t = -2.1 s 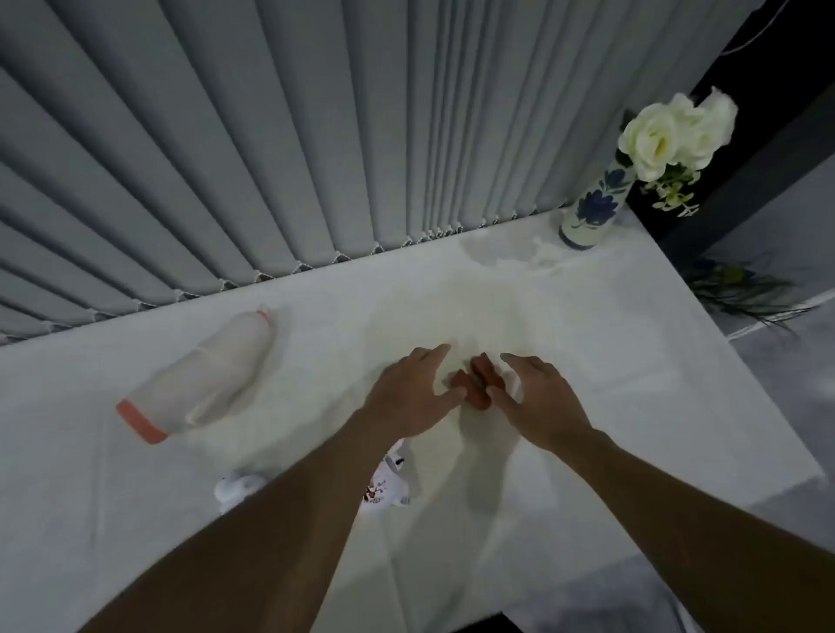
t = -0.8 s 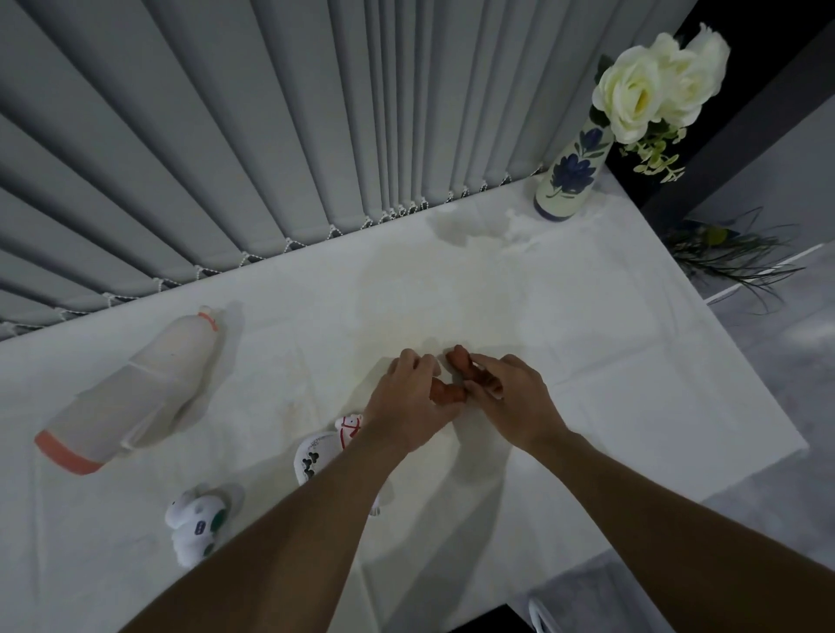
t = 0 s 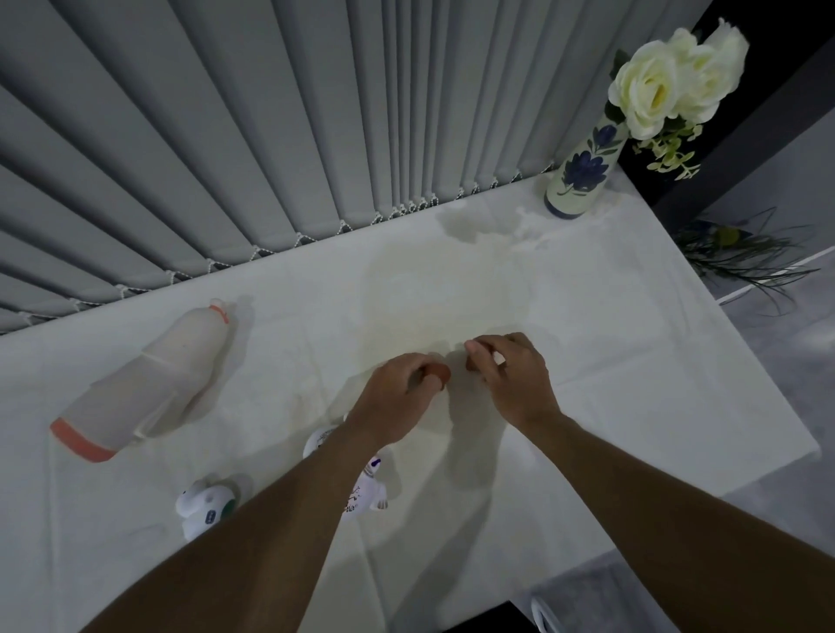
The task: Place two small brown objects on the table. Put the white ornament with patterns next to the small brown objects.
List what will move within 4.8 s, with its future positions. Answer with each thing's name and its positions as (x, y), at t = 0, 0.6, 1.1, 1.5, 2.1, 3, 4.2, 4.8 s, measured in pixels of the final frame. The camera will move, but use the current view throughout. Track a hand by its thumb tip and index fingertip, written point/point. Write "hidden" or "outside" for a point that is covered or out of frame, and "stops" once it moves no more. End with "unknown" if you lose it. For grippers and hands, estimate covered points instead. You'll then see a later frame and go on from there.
white ornament with red and purple patterns: (355, 476) (355, 476) (355, 476) (355, 476) (339, 496) (347, 436) (323, 452) (323, 452)
small white animal figurine: (205, 509) (205, 509) (205, 509) (205, 509) (205, 509) (205, 509) (205, 525) (223, 494)
left hand: (438, 377)/(449, 375) (427, 387)/(438, 371) (436, 380)/(442, 363) (415, 406)/(405, 363) (367, 457)/(353, 439) (362, 423)/(340, 399) (225, 525)/(195, 491) (242, 518)/(222, 489)
right hand: (470, 340)/(466, 357) (482, 377)/(479, 374) (479, 378)/(482, 376) (451, 415)/(492, 386) (425, 479)/(472, 432) (422, 473)/(471, 429) (304, 495)/(398, 456) (308, 491)/(398, 453)

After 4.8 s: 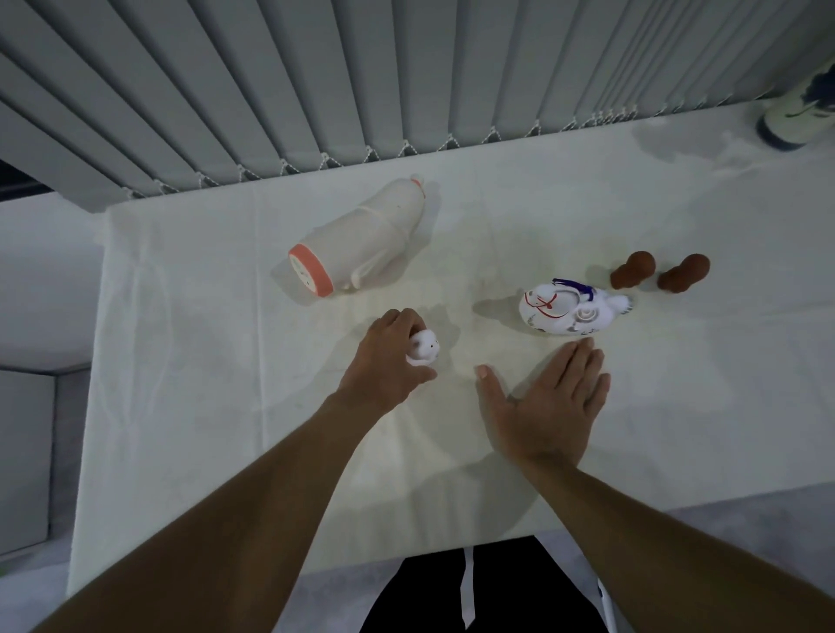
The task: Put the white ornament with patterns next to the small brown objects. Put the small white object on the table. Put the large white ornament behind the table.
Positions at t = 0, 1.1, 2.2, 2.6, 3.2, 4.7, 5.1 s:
large white doll statue with pink flowers: (361, 239) (361, 239) (378, 169) (373, 188) (348, 198) (753, 65) (802, 62)
left hand: (432, 375)/(419, 344) (376, 271)/(355, 245) (394, 227)/(355, 179) (405, 241)/(373, 201) (370, 220)/(330, 192) (765, 112)/(755, 48) (820, 98)/(796, 55)
right hand: (490, 366)/(583, 349) (454, 312)/(466, 291) (385, 150)/(384, 165) (361, 198)/(394, 170) (365, 266)/(373, 196) (699, 141)/(746, 90) (750, 132)/(797, 87)

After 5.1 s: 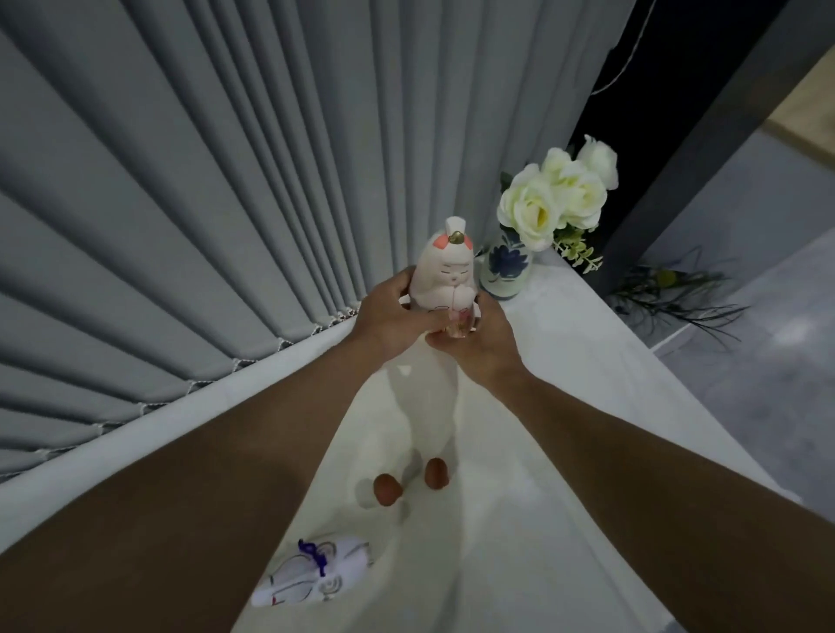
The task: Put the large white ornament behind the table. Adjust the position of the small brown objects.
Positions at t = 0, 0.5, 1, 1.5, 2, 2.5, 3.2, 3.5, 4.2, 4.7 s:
small brown clay figurine: (388, 489) (388, 489) (388, 489) (389, 490) (449, 408) (514, 326) (521, 318) stops
small brown clay figurine: (436, 474) (436, 474) (436, 474) (437, 476) (511, 403) (551, 326) stops
white ornament with red and purple patterns: (313, 572) (313, 572) (313, 572) (313, 572) (313, 572) (313, 572) (313, 572) (313, 572) (313, 572) (338, 559)
left hand: (459, 318)/(438, 275) (463, 305)/(444, 272) (436, 391)/(410, 361) (387, 513)/(388, 493) (444, 421)/(457, 419) (511, 340)/(511, 330) (514, 332)/(520, 317) (517, 350)/(508, 319) (406, 477)/(386, 455) (321, 600)/(330, 542)
right hand: (433, 339)/(446, 303) (437, 326)/(457, 293) (453, 405)/(458, 383) (441, 502)/(437, 499) (516, 414)/(509, 418) (556, 340)/(546, 335) (551, 339)/(544, 328) (547, 352)/(565, 334) (437, 523)/(475, 468) (435, 532)/(475, 477)

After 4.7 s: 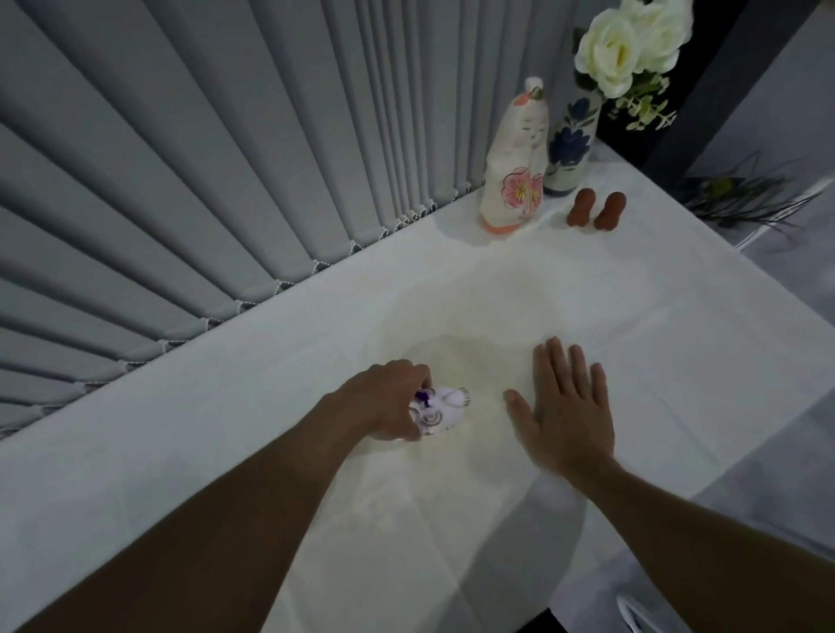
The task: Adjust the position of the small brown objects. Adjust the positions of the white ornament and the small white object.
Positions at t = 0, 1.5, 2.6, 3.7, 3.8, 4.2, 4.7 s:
white ornament with red and purple patterns: (431, 410) (554, 234) (547, 242) stops
small white animal figurine: hidden hidden (280, 527) (370, 377) (397, 348) (459, 264) (487, 246)
left hand: (423, 435)/(423, 395) (559, 249)/(540, 224) (367, 419)/(337, 376) (375, 396)/(375, 377) (398, 368)/(399, 348) (441, 284)/(457, 271) (465, 258)/(485, 253)
right hand: (515, 389)/(547, 347) (565, 293)/(589, 266) (395, 427)/(414, 372) (450, 388)/(479, 343) (482, 363)/(518, 321) (511, 316)/(560, 287) (515, 316)/(560, 287)

